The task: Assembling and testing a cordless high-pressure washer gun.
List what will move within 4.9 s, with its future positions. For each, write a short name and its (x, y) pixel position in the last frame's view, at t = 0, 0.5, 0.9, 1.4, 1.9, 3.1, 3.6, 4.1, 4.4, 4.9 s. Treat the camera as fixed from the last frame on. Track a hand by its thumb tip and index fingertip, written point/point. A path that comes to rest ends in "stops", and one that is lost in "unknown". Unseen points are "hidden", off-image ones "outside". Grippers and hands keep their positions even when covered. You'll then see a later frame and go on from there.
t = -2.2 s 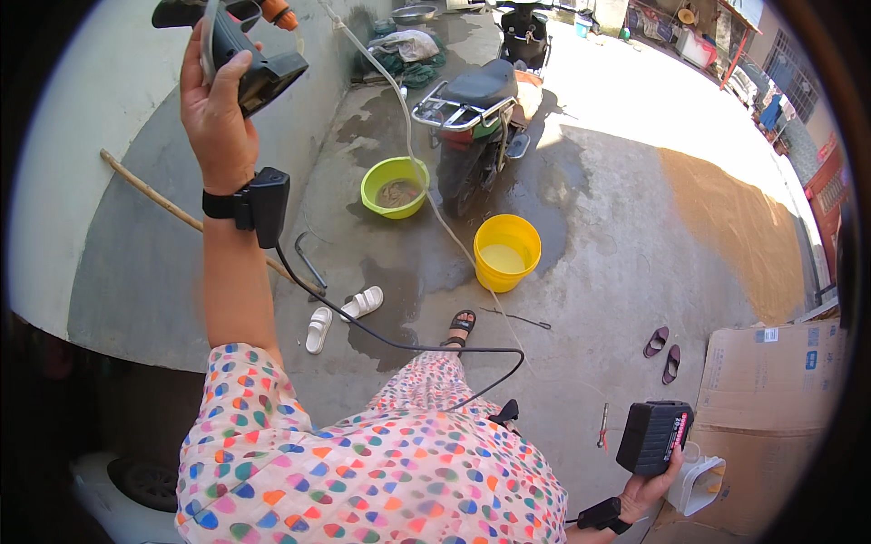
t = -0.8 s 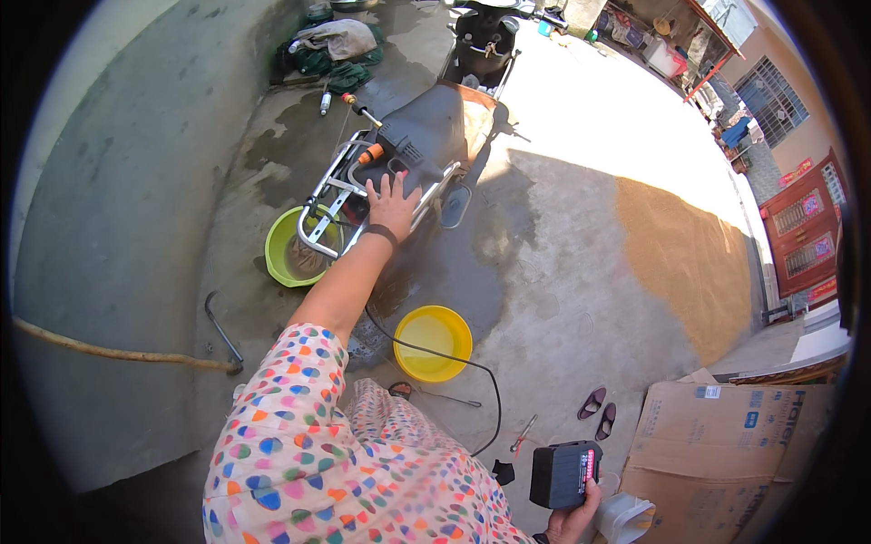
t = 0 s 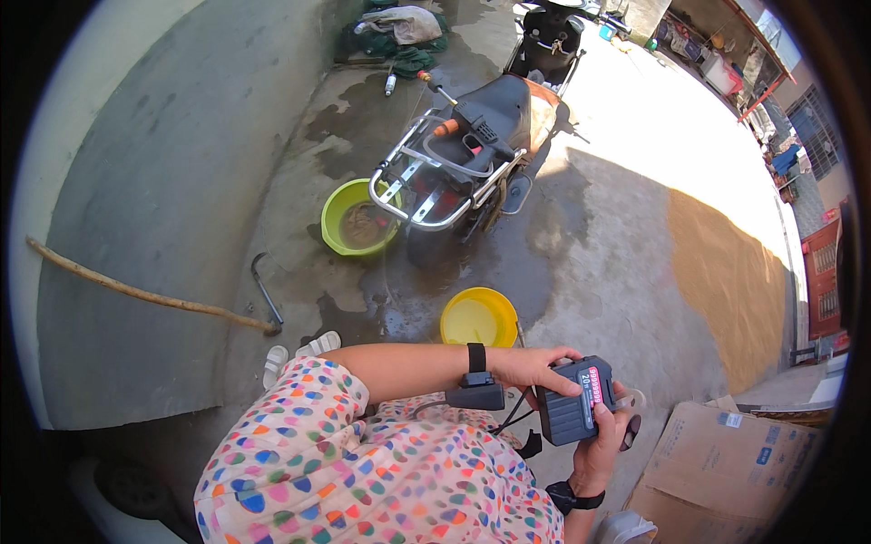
black and red battery pack: (577, 400) (446, 241) (405, 218) (358, 181) (398, 177) (426, 201) stops
clear hose with metal end weight: hidden (593, 405) (599, 406) (594, 401) (610, 395) (635, 384) (694, 399) (699, 405) (715, 412) (718, 390)
left hand: (576, 384)/(584, 363) (436, 247)/(436, 218) (370, 205)/(405, 216) (351, 183)/(368, 188) (420, 188)/(383, 184) (438, 280)/(426, 260) (628, 405)/(638, 372) (689, 423)/(692, 400) (709, 411)/(703, 408) (729, 404)/(718, 408)
right hand: (613, 404)/(614, 382) (658, 405)/(645, 393) (665, 411)/(652, 400) (666, 409)/(653, 400) (661, 401)/(648, 393) (680, 397)/(673, 385) (732, 412)/(724, 399) (718, 415)/(711, 409) (695, 423)/(686, 421) (682, 415)/(683, 404)

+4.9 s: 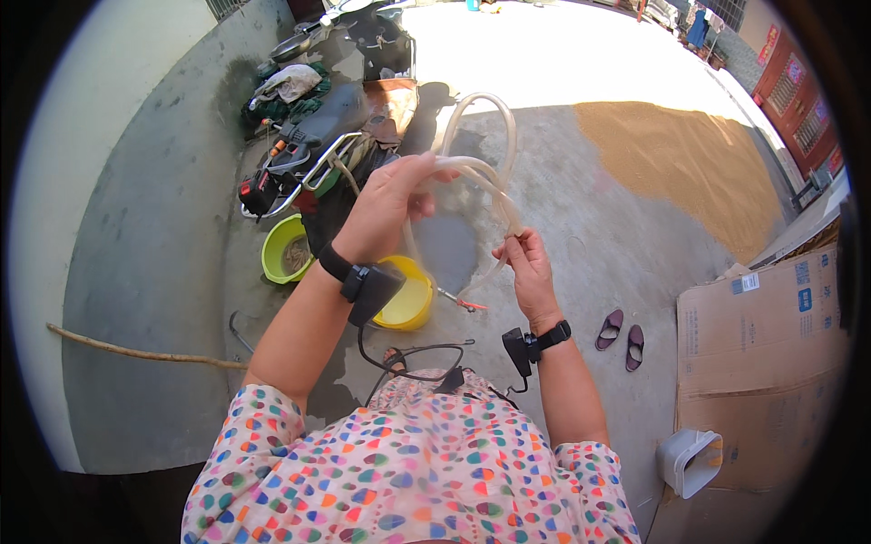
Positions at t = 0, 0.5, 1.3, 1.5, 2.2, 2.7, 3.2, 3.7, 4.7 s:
clear hose with metal end weight: (483, 170) (443, 225) (493, 213) (489, 211) (489, 205) (486, 266) (504, 246) (491, 255) (471, 288)
left hand: (429, 155)/(448, 177) (399, 220)/(400, 203) (410, 100)/(430, 113) (450, 91)/(480, 103) (433, 147)/(438, 132) (497, 235)/(480, 228) (516, 200)/(504, 196) (457, 246)/(452, 227) (466, 264)/(471, 264)
right hand: (502, 242)/(500, 229) (507, 241)/(504, 223) (541, 279)/(545, 277) (518, 277)/(520, 271) (528, 247)/(530, 244) (522, 265)/(528, 259) (536, 237)/(528, 237) (544, 230)/(532, 234) (493, 254)/(494, 265)

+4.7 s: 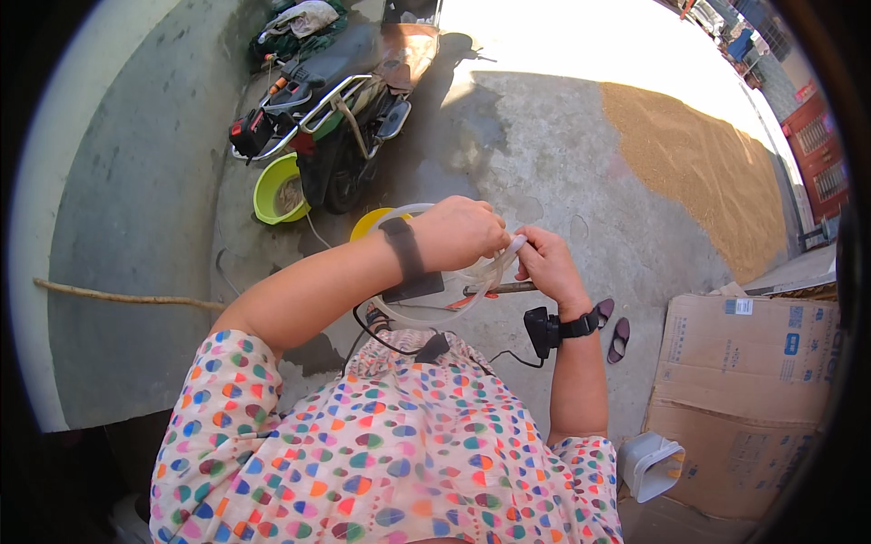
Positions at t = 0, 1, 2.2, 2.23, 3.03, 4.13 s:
clear hose with metal end weight: (483, 269) (497, 242) (464, 226) (469, 226) (548, 151) (511, 180)
left hand: (484, 244)/(489, 245) (486, 262)/(484, 224) (453, 217)/(476, 221) (457, 219)/(477, 226) (495, 182)/(499, 178) (453, 199)/(461, 183)
right hand: (512, 236)/(510, 246) (589, 221)/(579, 223) (504, 234)/(503, 230) (506, 229)/(503, 225) (639, 187)/(644, 168) (835, 321)/(836, 311)

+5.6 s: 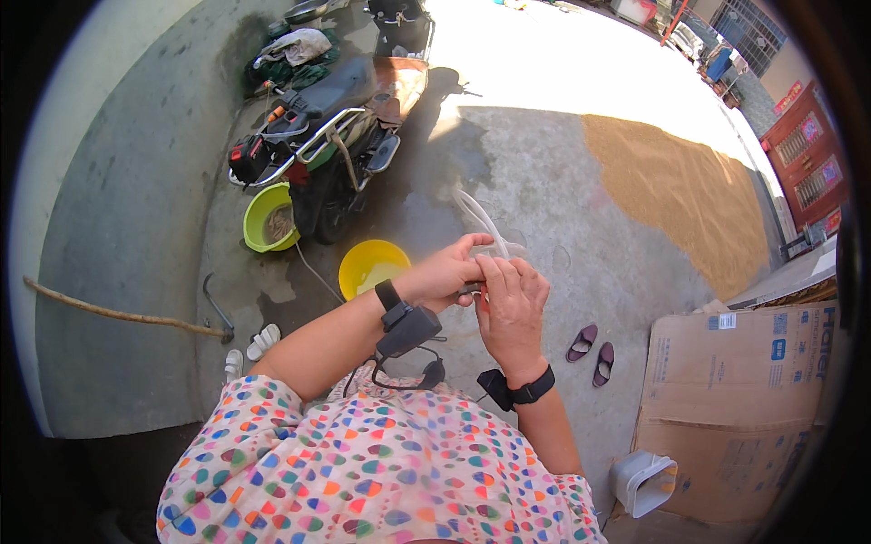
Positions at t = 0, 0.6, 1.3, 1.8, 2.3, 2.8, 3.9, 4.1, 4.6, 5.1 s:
clear hose with metal end weight: (487, 231) (446, 270) (392, 275) (348, 295) (257, 383) (274, 344) (448, 267) (427, 318) (263, 128) (263, 128)
left hand: (493, 266)/(492, 242) (423, 246)/(411, 252) (310, 231)/(314, 245) (273, 319)/(269, 319) (203, 415)/(203, 409) (232, 345)/(232, 335) (195, 342)/(200, 335) (183, 337)/(188, 331) (136, 289)/(139, 286) (154, 238)/(159, 235)
right hand: (489, 286)/(496, 257) (639, 282)/(638, 262) (760, 400)/(760, 399) (656, 269)/(652, 265) (405, 295)/(405, 296) (350, 285)/(352, 280) (526, 393)/(532, 398) (481, 422)/(490, 418) (274, 225)/(286, 216) (208, 162)/(232, 132)

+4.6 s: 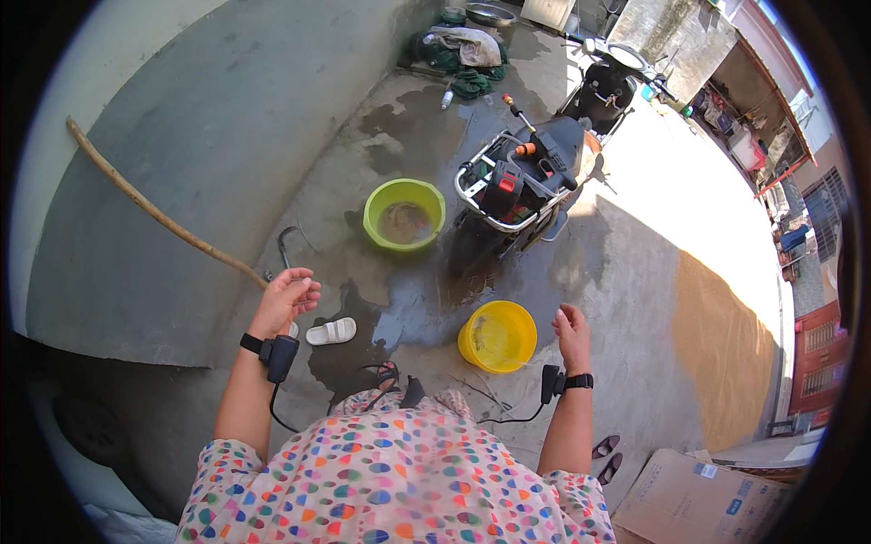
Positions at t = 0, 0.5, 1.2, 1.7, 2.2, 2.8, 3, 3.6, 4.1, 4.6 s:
black cordless pressure washer gun: (548, 155) (548, 155) (548, 155) (548, 155) (548, 155) (548, 155) (548, 155) (511, 85) (428, 60) (432, 63)
black and red battery pack: (502, 189) (511, 185) (535, 216) (534, 214) (516, 217) (530, 215) (536, 217) (563, 214) (568, 133) (522, 115)
clear hose with metal end weight: (479, 392) (479, 392) (479, 392) (479, 392) (479, 392) (479, 392) (479, 392) (530, 90) (456, 75) (460, 80)
left hand: (308, 279)/(311, 274) (387, 231)/(388, 226) (509, 174)/(504, 176) (530, 154)/(528, 170) (508, 150)/(515, 147) (530, 168)/(550, 154) (539, 156)/(558, 150) (524, 62)/(522, 59) (445, 32)/(442, 28) (448, 30)/(443, 25)
right hand: (556, 313)/(560, 306) (494, 180)/(542, 174) (567, 211)/(562, 203) (568, 207)/(549, 190) (549, 212)/(535, 199) (562, 227)/(550, 206) (564, 232)/(557, 211) (592, 232)/(580, 211) (547, 163)/(604, 153) (507, 145)/(545, 137)

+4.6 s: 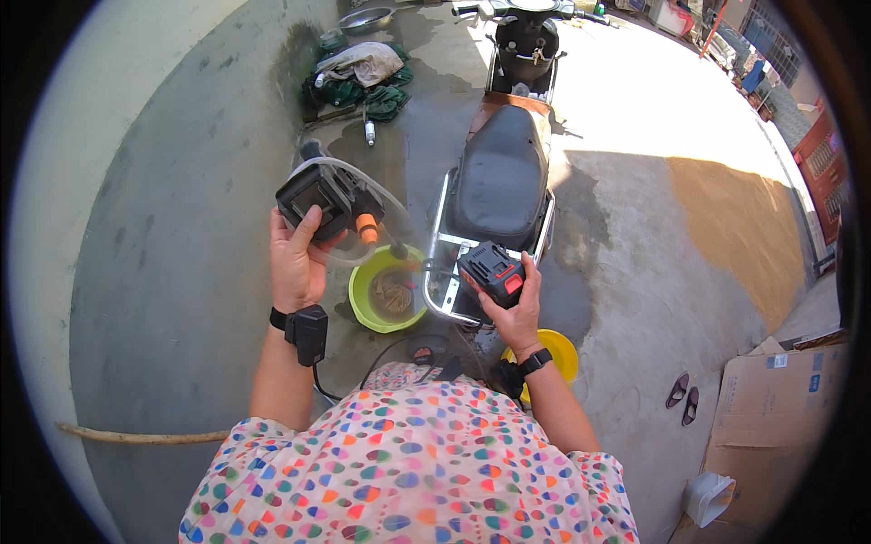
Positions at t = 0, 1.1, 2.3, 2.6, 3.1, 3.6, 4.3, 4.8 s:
black cordless pressure washer gun: (329, 197) (394, 219) (413, 267) (431, 248) (475, 222) (425, 229) (381, 237) (388, 244)
black and red battery pack: (491, 273) (501, 271) (501, 271) (501, 271) (501, 271) (501, 271) (518, 280) (499, 313)
clear hose with metal end weight: (374, 188) (396, 190) (379, 286) (365, 250) (424, 336) (439, 351) (372, 352) (362, 365)
left hand: (314, 205)/(302, 191) (398, 246)/(380, 224) (372, 252)/(370, 196) (348, 218)/(347, 177) (397, 243)/(386, 194) (415, 250)/(417, 211) (361, 254)/(353, 209) (353, 261)/(353, 210)
right hand: (485, 293)/(527, 253) (433, 274)/(450, 237) (446, 279)/(446, 252) (464, 273)/(468, 249) (554, 243)/(544, 224) (536, 250)/(527, 232) (514, 296)/(546, 269) (517, 335)/(542, 290)

